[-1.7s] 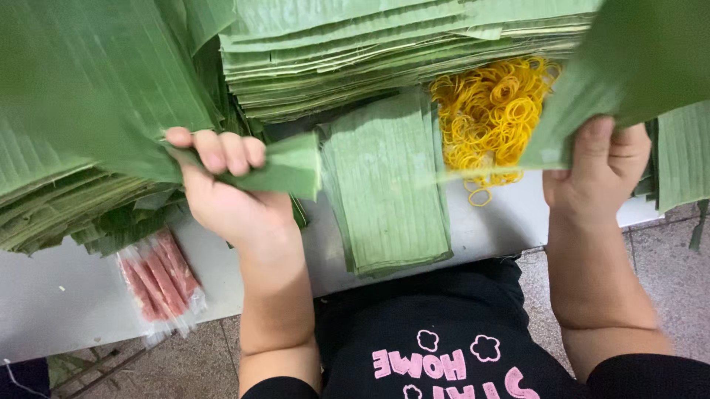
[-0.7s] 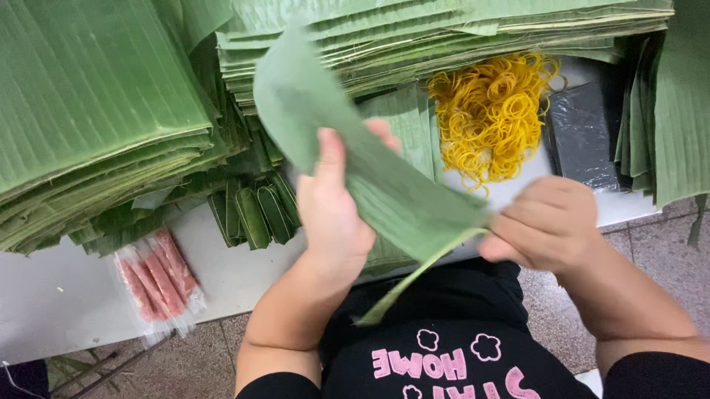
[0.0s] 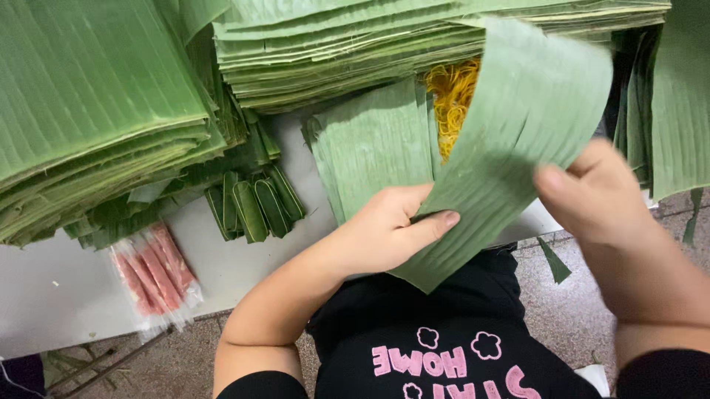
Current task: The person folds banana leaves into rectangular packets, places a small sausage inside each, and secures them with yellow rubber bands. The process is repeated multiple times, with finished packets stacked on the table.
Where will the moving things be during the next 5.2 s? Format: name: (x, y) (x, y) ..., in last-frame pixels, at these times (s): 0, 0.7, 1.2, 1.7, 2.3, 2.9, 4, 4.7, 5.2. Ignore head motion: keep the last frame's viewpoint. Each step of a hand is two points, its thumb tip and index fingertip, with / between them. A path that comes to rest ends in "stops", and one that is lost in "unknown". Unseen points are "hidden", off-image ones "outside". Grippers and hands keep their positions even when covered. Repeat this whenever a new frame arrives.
banana leaf lining strip: (510, 144) (408, 255) (403, 256) (403, 130) (379, 174) stops
bunch of plastic-wrapped sausages: (153, 274) (153, 274) (153, 274) (153, 274) (153, 274) (181, 249) (208, 255) stops
left hand: (444, 221)/(459, 206) (415, 224)/(423, 213) (372, 229)/(365, 233) (300, 338)/(285, 326) (148, 284)/(133, 291) (218, 267)/(144, 250) (151, 269)/(137, 262) (199, 280)/(194, 285) (300, 356)/(284, 344)
right hand: (557, 184)/(518, 155) (418, 232)/(425, 193) (418, 219)/(403, 208) (422, 181)/(405, 168) (395, 232)/(366, 210) (398, 241)/(369, 211) (390, 246)/(365, 212) (393, 245)/(371, 209) (385, 251)/(369, 213)

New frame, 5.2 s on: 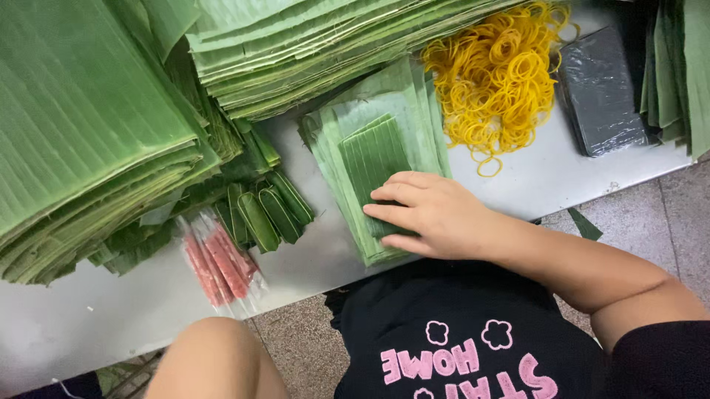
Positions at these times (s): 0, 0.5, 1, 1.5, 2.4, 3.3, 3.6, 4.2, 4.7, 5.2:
banana leaf lining strip: (376, 166) (376, 166) (376, 166) (376, 166) (384, 181) (380, 159) (380, 151) (373, 162) (374, 191) hidden
plastic-wrapped pink sausage: hidden hidden (386, 384) (357, 193) (389, 209) hidden hidden hidden hidden hidden
banana leaf outer wrapper: (366, 104) (366, 104) (366, 104) (366, 104) (366, 104) (366, 104) (366, 104) (393, 204) (396, 220) (379, 181)
left hand: (310, 359)/(295, 348) outside (368, 368)/(401, 355) (332, 187)/(334, 176) (390, 252)/(377, 213) (383, 184)/(374, 171) (374, 170)/(367, 159) (383, 255)/(391, 222) (381, 250)/(381, 226) (372, 172)/(368, 164)
right hand: (388, 245)/(367, 209) (380, 246)/(365, 209) (388, 239)/(368, 207) (398, 223)/(390, 205) (424, 241)/(407, 207) (402, 194)/(390, 175) (397, 168)/(387, 150) (393, 177)/(381, 152) (401, 208)/(385, 181) (392, 188)/(388, 153)

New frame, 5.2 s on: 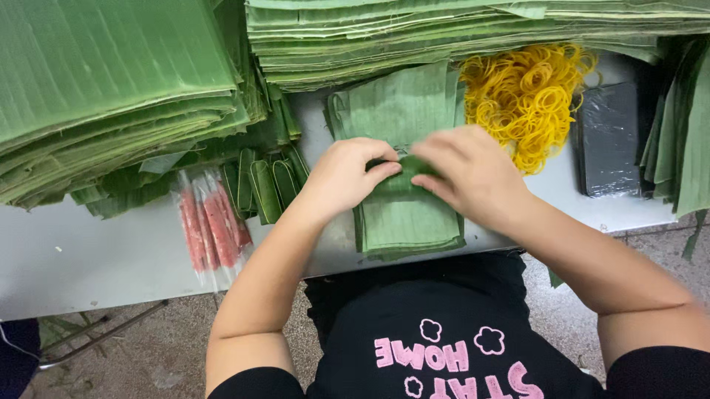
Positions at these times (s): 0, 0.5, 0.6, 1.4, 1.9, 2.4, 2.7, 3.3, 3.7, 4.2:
banana leaf outer wrapper: (402, 177) (403, 166) (403, 160) (394, 122) (394, 124) (397, 154) (403, 177) (433, 199) (436, 225) hidden
left hand: (396, 167)/(392, 160) (402, 177)/(398, 159) (398, 167)/(394, 153) (392, 138)/(387, 107) (390, 140)/(384, 110) (410, 166)/(391, 129) (415, 190)/(409, 159) (429, 257)/(414, 147) (432, 237)/(433, 168) (408, 245)/(437, 230)
right hand: (415, 185)/(418, 151) (415, 177)/(411, 159) (415, 170)/(411, 153) (411, 137)/(404, 103) (413, 136)/(402, 111) (420, 171)/(420, 130) (427, 219)/(414, 179) (440, 245)/(426, 179) (431, 252)/(416, 206) (415, 252)/(412, 222)

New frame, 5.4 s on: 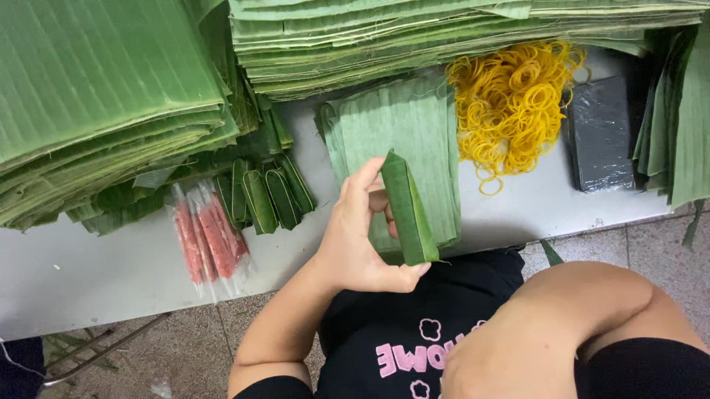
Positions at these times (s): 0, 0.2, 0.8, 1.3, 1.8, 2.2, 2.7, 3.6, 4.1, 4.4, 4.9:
banana leaf outer wrapper: (409, 208) (415, 213) (442, 238) (448, 231) (417, 217) (415, 214) (396, 201) (392, 177) (372, 181) (384, 214) (406, 184)
yellow rubber band: hidden hidden hidden hidden hidden hidden hidden (396, 181) (393, 218) (381, 228) (432, 211)
left hand: (422, 265)/(384, 159) (426, 266)/(390, 161) (435, 253)/(448, 206) (446, 265)/(439, 198) (427, 266)/(402, 163) (424, 262)/(402, 158) (395, 255)/(401, 147) (414, 225)/(367, 132) (370, 204)/(376, 136) (427, 233)/(340, 177) (435, 230)/(386, 144)
right hand: outside/(528, 390) outside/(527, 389) (449, 222)/(434, 198) (468, 203)/(446, 192) (484, 113)/(490, 107) (485, 115)/(487, 109) (435, 187)/(437, 179) (443, 228)/(436, 227) (411, 248)/(418, 237) (457, 180)/(425, 152) (427, 232)/(404, 190)

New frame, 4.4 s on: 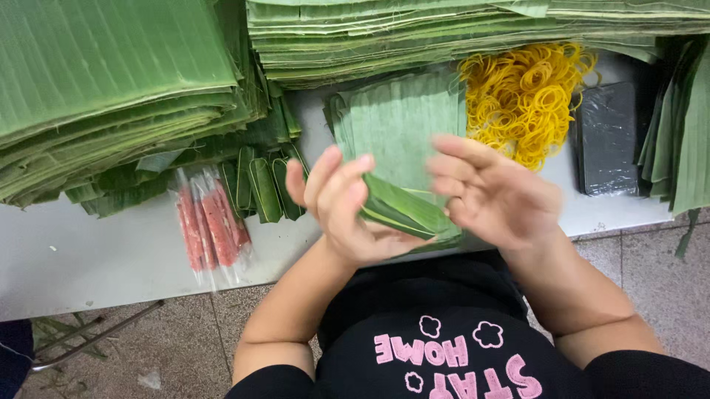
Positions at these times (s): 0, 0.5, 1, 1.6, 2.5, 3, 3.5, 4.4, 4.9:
large banana leaf sheet: hidden hidden hidden hidden hidden hidden (423, 10) (435, 60) (622, 16)
banana leaf outer wrapper: (402, 208) (418, 182) (405, 266) (301, 184) (304, 165) stops
yellow rubber band: (397, 222) (444, 209) (412, 267) (307, 179) (310, 171) stops
left hand: (438, 231)/(358, 170) (444, 229)/(402, 140) (398, 304)/(407, 202) (300, 223)/(304, 164) unknown
right hand: (469, 180)/(436, 151) (435, 230)/(412, 189) (439, 226)/(430, 230) outside outside outside outside (430, 114)/(426, 85) (679, 68)/(640, 99)

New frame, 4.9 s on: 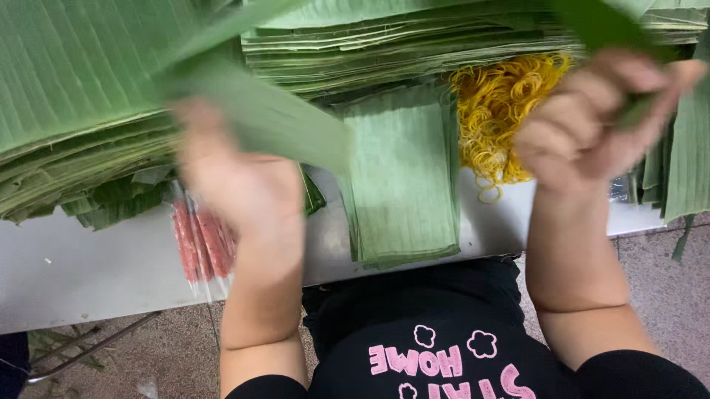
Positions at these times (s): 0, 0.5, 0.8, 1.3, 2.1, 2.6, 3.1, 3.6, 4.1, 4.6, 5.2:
large banana leaf sheet: (610, 24) (461, 71) (435, 80) (568, 52) (468, 46) stops
banana leaf lining strip: (266, 116) (266, 145) (265, 164) (265, 198) (427, 247) (425, 271) (435, 179) (413, 162) stops
plastic-wrapped pink sausage: hidden hidden hidden hidden hidden hidden hidden (192, 229) (195, 231) (169, 233) (402, 191)
left hand: (202, 106)/(218, 77) (344, 92)/(361, 71) (364, 92)/(373, 81) (188, 133)/(172, 126) (377, 182)/(404, 173) (434, 260)/(442, 248) (273, 230)/(270, 212) (192, 232)/(184, 228) (191, 224)/(177, 224) (184, 229)/(173, 223) (367, 190)/(375, 184)
right hand: (666, 75)/(629, 106) (390, 180)/(391, 168) (491, 110)/(473, 131) (592, 58)/(569, 100) (446, 246)/(415, 219) (431, 245)/(439, 215) (457, 207)/(451, 200) (407, 218)/(395, 200) (396, 223)/(392, 200) (395, 226)/(389, 199) (439, 192)/(439, 201)

